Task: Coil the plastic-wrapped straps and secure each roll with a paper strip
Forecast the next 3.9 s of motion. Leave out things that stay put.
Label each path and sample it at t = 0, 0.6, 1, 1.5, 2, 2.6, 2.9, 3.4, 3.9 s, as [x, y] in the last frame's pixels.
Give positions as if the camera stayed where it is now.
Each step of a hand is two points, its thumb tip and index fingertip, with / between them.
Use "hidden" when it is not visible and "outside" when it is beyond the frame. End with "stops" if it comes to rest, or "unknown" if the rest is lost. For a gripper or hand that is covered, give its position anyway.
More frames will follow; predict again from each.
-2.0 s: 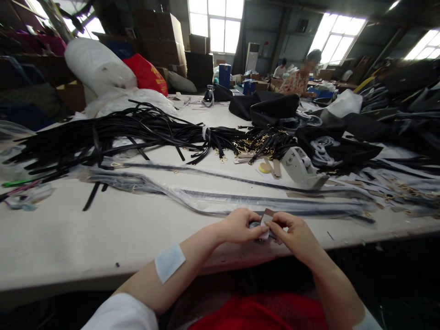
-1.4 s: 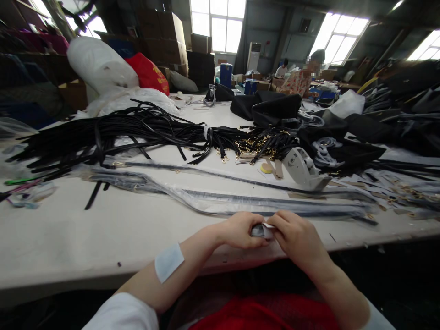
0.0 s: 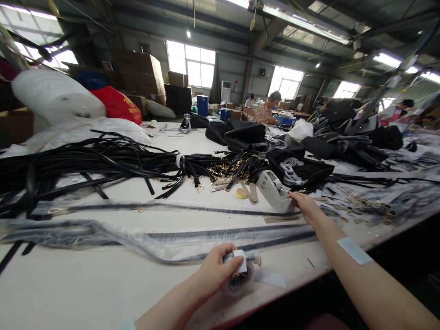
plastic-wrapped strap roll: [239, 273] [238, 256] [238, 256] [233, 258] [236, 255] [236, 253] [240, 255] [235, 271] [265, 321]
white paper strip: [240, 261] [237, 250] [236, 248] [233, 248] [233, 251] [233, 250] [237, 254] [231, 256] [256, 325]
left hand: [246, 257]/[239, 264] [240, 246]/[238, 251] [239, 246]/[238, 249] [236, 247]/[236, 247] [233, 238]/[233, 253] [228, 242]/[230, 260] [230, 244]/[232, 263] [233, 238]/[236, 259] [244, 249]/[244, 263]
right hand: [289, 192]/[288, 198] [294, 216]/[296, 221] [256, 244]/[257, 251] [235, 251]/[244, 267] [235, 258]/[238, 270] [235, 257]/[231, 267] [234, 255]/[233, 265] [247, 265]/[249, 256] [274, 322]/[277, 318]

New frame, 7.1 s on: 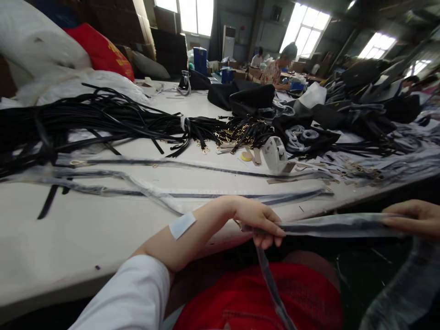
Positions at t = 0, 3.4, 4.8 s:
plastic-wrapped black strap: [337, 225] [334, 203] [284, 180]
left hand: [291, 245]/[277, 249] [272, 168]/[257, 204] [281, 196]/[277, 194]
right hand: [381, 202]/[372, 219] [409, 274]/[391, 253] unknown

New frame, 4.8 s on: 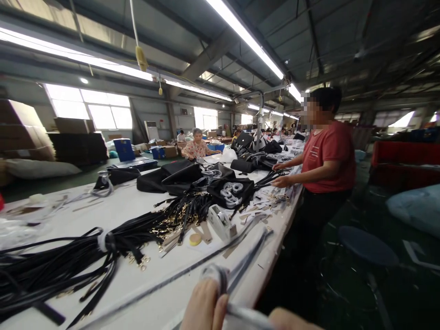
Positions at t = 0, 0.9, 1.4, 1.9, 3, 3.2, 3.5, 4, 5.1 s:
plastic-wrapped black strap: [219, 284] [222, 284] [227, 305] outside outside [250, 326] [238, 306] [236, 322] [244, 325]
left hand: [228, 295]/[226, 291] [203, 263]/[215, 291] [227, 287]/[231, 281] outside outside outside [232, 286]/[241, 320] [233, 283]/[236, 276] [246, 309]/[252, 295]

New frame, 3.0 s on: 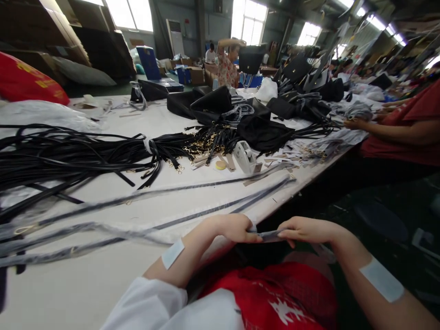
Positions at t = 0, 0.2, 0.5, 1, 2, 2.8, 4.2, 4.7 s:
plastic-wrapped black strap: [265, 236] [262, 229] [258, 217] [252, 224] [261, 228] [233, 194] [241, 204] [247, 215]
white paper strip: hidden hidden hidden hidden hidden [246, 184] [272, 202] [257, 202]
left hand: [261, 243]/[244, 240] [263, 245]/[244, 238] [259, 204]/[259, 225] [261, 202]/[261, 199] [266, 221]/[272, 214] [231, 177]/[234, 179] [239, 180]/[241, 186] [253, 191]/[253, 199]
right hand: [278, 235]/[284, 246] [275, 225]/[280, 235] [271, 209]/[257, 220] [257, 224]/[257, 222] [256, 228]/[256, 230] [252, 190]/[252, 191] [304, 204]/[295, 204] [265, 202]/[260, 200]

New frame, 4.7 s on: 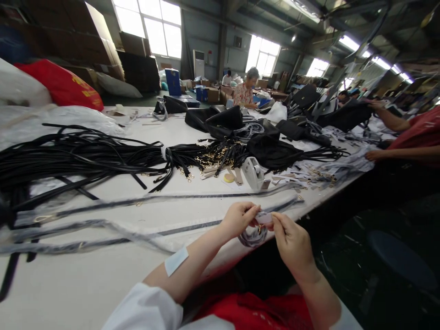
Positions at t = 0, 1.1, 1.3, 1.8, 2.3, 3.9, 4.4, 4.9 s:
plastic-wrapped black strap: [254, 231] [258, 239] [260, 239] [263, 233] [264, 238] [242, 201] [247, 202] [252, 206]
white paper strip: [265, 218] [266, 221] [268, 219] [271, 224] [270, 229] [245, 202] [250, 200] [256, 203]
left hand: [262, 207]/[261, 215] [267, 218]/[267, 225] [267, 221]/[264, 221] [272, 235]/[267, 225] [270, 237]/[274, 235] [247, 195]/[244, 193] [251, 193]/[248, 191] [257, 200]/[253, 195]
right hand: [274, 219]/[268, 217] [275, 217]/[262, 221] [270, 218]/[267, 226] [269, 225]/[266, 229] [273, 228]/[273, 234] [262, 175]/[263, 173] [271, 189]/[272, 192] [264, 207]/[264, 215]

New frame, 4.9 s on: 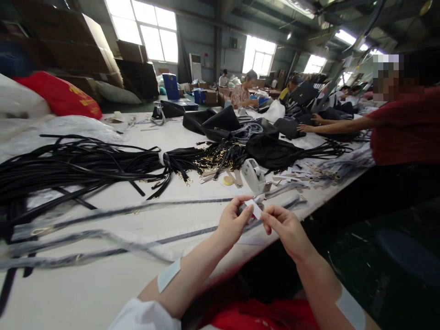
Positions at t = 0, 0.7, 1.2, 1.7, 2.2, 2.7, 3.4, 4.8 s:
plastic-wrapped black strap: [250, 211] [250, 213] [253, 215] [254, 222] [263, 224] [256, 220] [265, 231] [263, 233]
white paper strip: [254, 208] [257, 210] [257, 209] [255, 211] [265, 220] [272, 222] [285, 238] hidden
left hand: [256, 205]/[252, 200] [255, 207]/[253, 201] [257, 211]/[258, 204] [255, 205]/[256, 203] [265, 229]/[267, 217] [270, 238]/[277, 226] [283, 266]/[292, 248] [288, 274]/[294, 257]
right hand: [262, 213]/[263, 221] [268, 216]/[267, 225] [258, 221]/[257, 225] [261, 225]/[260, 231] [254, 226]/[260, 236] [282, 219]/[274, 211] [284, 224]/[280, 240] [273, 236]/[275, 246]

